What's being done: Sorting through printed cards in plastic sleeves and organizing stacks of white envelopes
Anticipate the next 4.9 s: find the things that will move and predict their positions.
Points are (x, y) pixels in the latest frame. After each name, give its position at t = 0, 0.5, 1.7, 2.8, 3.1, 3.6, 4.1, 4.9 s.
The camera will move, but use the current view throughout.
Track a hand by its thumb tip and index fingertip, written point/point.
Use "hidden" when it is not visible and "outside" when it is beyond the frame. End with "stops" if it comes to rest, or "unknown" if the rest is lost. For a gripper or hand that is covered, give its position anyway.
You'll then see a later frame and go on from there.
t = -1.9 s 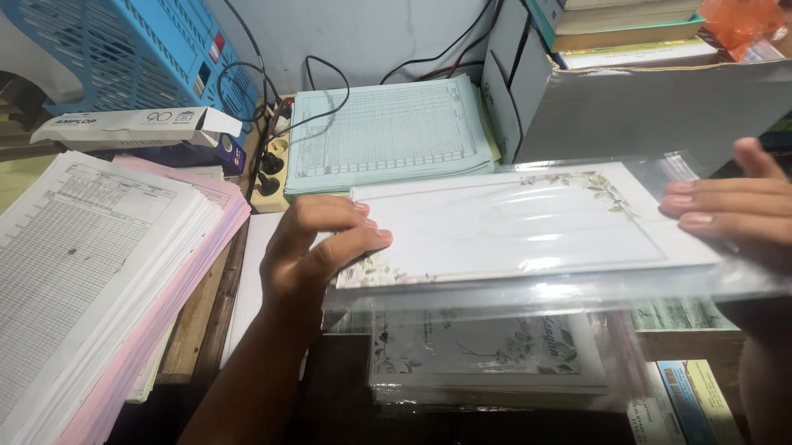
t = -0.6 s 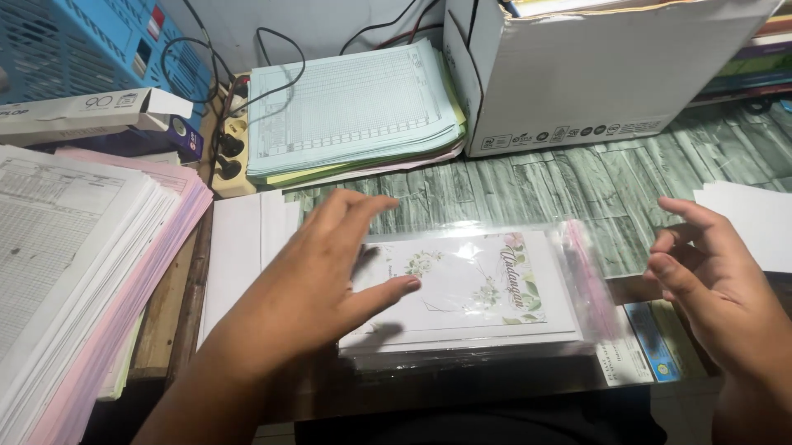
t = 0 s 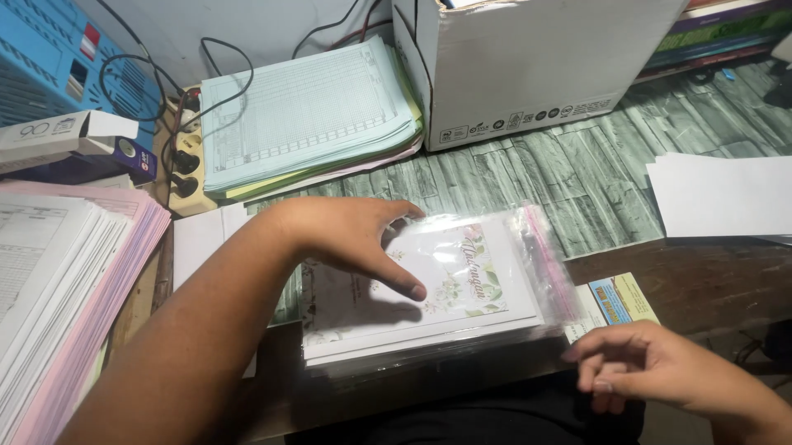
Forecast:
floral invitation card in a plastic sleeve: (427, 284) (430, 286) (432, 291) (436, 293) (434, 293) (400, 277) (372, 267) (388, 225)
stack of sleeved floral invitation cards: (429, 295) (432, 296) (435, 299) (438, 301) (438, 300) (408, 288) (385, 277) (391, 228)
left hand: (424, 296)/(420, 212) (413, 311)/(426, 248) (418, 319)/(416, 282) (417, 317)/(423, 285) (411, 316)/(421, 280) (379, 303)/(400, 262) (352, 297)/(379, 246) (403, 224)/(370, 215)
right hand: (594, 378)/(567, 362) (581, 421)/(533, 349) (577, 417)/(531, 336) (580, 416)/(540, 326) (574, 415)/(536, 324) (542, 357)/(519, 293) (430, 340)/(417, 276) (396, 215)/(410, 193)

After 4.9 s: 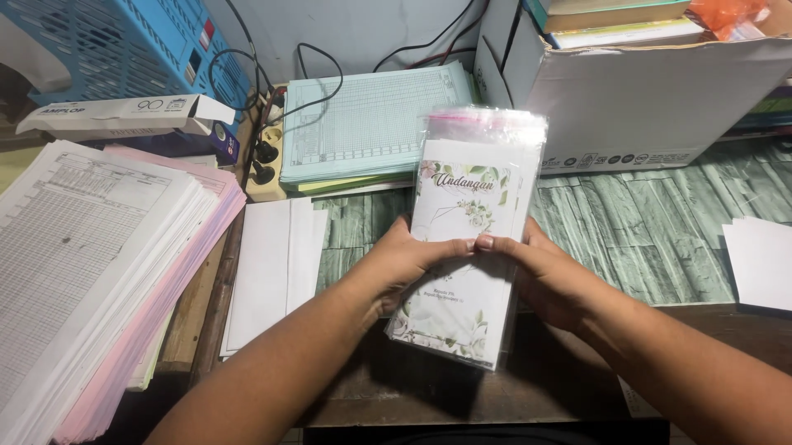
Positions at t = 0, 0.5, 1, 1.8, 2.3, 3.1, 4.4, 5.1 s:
floral invitation card in a plastic sleeve: (464, 241) (475, 251) (482, 256) (502, 247) (495, 246) (534, 239) (614, 280) (519, 286)
stack of sleeved floral invitation cards: (464, 245) (470, 251) (476, 256) (484, 248) (483, 246) (521, 237) (601, 276) (516, 286)
left hand: (485, 243)/(442, 229) (440, 238)/(426, 245) (447, 240)/(430, 240) (384, 206)/(432, 188) (435, 246)/(436, 178) (398, 224)/(436, 203) (507, 257)/(496, 233) (489, 260)/(486, 266)
right hand: (476, 233)/(484, 214) (494, 234)/(489, 226) (483, 243)/(478, 234) (516, 243)/(489, 242) (503, 241)/(482, 246) (537, 225)/(520, 225) (637, 273)/(593, 256) (541, 281)/(520, 261)

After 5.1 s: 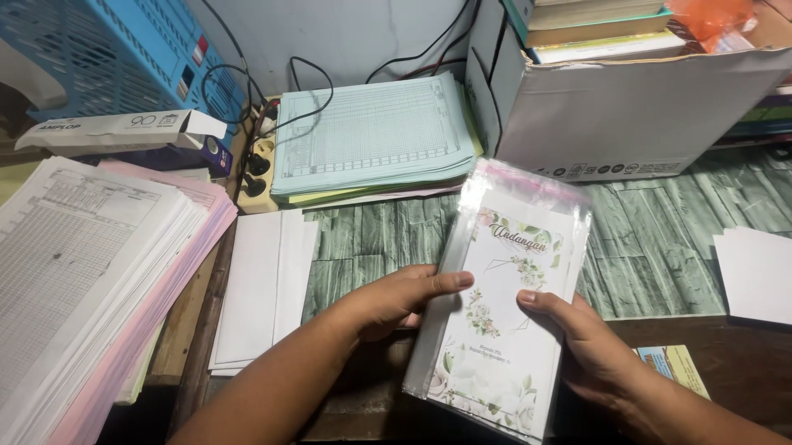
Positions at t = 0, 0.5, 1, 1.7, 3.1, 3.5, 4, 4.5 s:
floral invitation card in a plastic sleeve: (501, 303) (489, 300) (486, 304) (480, 306) (459, 322) (457, 323) (455, 323) (485, 310)
stack of sleeved floral invitation cards: (497, 303) (487, 300) (482, 303) (477, 305) (452, 324) (450, 325) (448, 325) (477, 310)
thick stack of white envelopes: (759, 274) (759, 274) (759, 274) outside (475, 151) (320, 225) (350, 254) (350, 254)
left hand: (468, 279)/(470, 281) (469, 302)/(464, 276) (470, 303)/(464, 286) (467, 300)/(466, 288) (424, 312)/(437, 288) (426, 311)/(419, 288) (418, 312)/(424, 266) (448, 316)/(444, 287)
right hand: (521, 299)/(504, 277) (515, 298)/(507, 266) (743, 253)/(714, 213) outside (502, 135)/(487, 92) (329, 237)/(305, 224) (298, 260)/(295, 221) (608, 191)/(609, 170)

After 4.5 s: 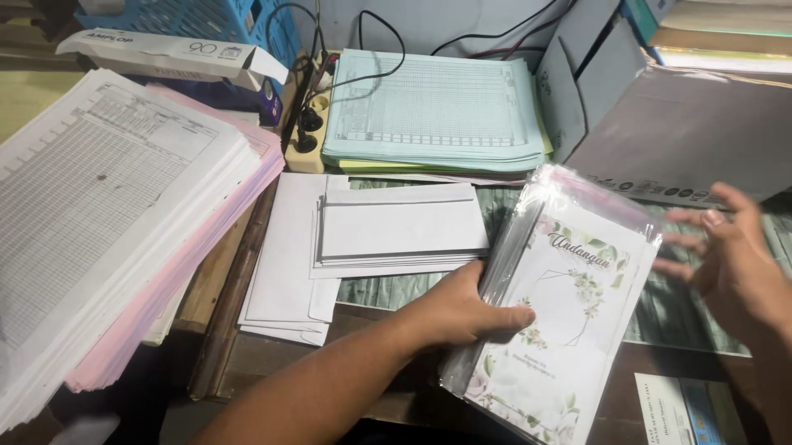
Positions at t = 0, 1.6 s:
floral invitation card in a plastic sleeve: (563, 315) outside
stack of sleeved floral invitation cards: (553, 313) outside
left hand: (531, 315)/(508, 283) (533, 277)/(547, 283)
right hand: (707, 214)/(707, 192) outside

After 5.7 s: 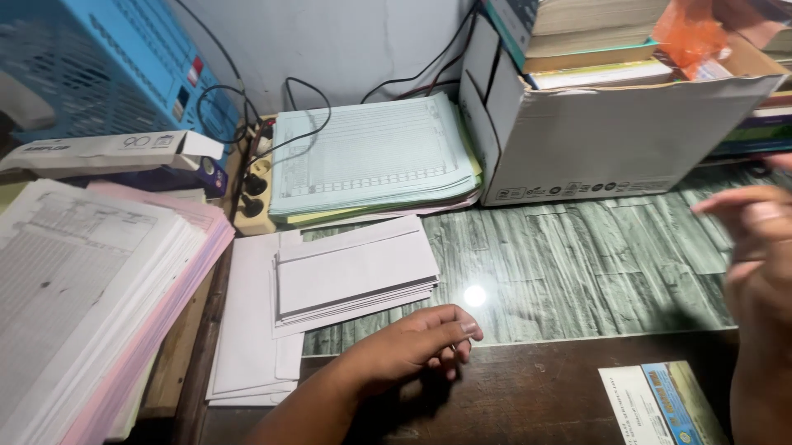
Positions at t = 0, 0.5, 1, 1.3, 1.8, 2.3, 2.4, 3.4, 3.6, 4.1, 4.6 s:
thick stack of white envelopes: (354, 272) (354, 272) (360, 266) (370, 277) (387, 271) (400, 240) (404, 237) (421, 229) (424, 219) stops
thin stack of white envelopes: (256, 321) (256, 321) (256, 321) (256, 321) (256, 321) (256, 321) (256, 321) (256, 321) (269, 313) (278, 309) (283, 317)
left hand: (473, 326)/(476, 341) (389, 287)/(358, 267) (390, 285)/(341, 229) (396, 295)/(348, 251) (401, 291)/(384, 237) (288, 218)/(301, 194) (303, 216)/(314, 200) (269, 224)/(273, 224) (290, 271)/(236, 260) (317, 297)/(237, 258) (326, 305)/(241, 260)
right hand: (761, 209)/(772, 160) (422, 301)/(400, 238) (417, 299)/(388, 259) (423, 266)/(404, 219) (447, 264)/(436, 236) (462, 249)/(464, 198) (461, 254)/(467, 188) (478, 215)/(483, 198) (483, 207)/(490, 189) (485, 208)/(494, 191) (481, 210)/(487, 189)

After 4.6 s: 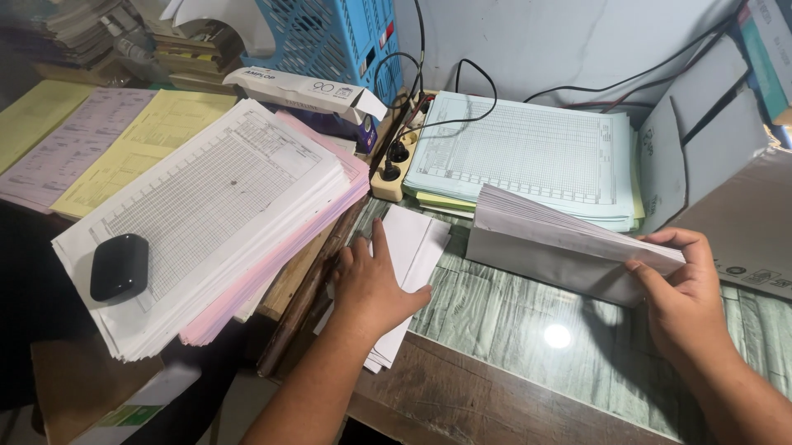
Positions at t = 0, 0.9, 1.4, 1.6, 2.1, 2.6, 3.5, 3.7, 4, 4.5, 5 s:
thick stack of white envelopes: (567, 247) (560, 248) (567, 237) (543, 237) (537, 237) (515, 268) (566, 295) (563, 292) (567, 285) (568, 292) (566, 272)
thin stack of white envelopes: (390, 282) (402, 251) (453, 268) (472, 266) (480, 275) (484, 286) (560, 316) (556, 312) (557, 311) (561, 315) (562, 292)
left hand: (432, 288)/(374, 219) (383, 227)/(393, 206) (425, 249)/(429, 226) (441, 262)/(434, 234) (431, 276)/(442, 255) (446, 283)/(435, 268) (528, 318)/(516, 289) (523, 317)/(516, 289) (545, 342)/(505, 247) (543, 326)/(515, 261) (540, 291)/(526, 279)
right hand: (635, 259)/(653, 240) (627, 261)/(638, 247) (624, 267)/(642, 252) (599, 302)/(617, 279) (596, 308)/(616, 290) (589, 341)/(583, 313) (562, 335)/(574, 329) (565, 334)/(580, 311) (570, 345)/(648, 260) (616, 338)/(626, 275) (570, 308)/(585, 271)

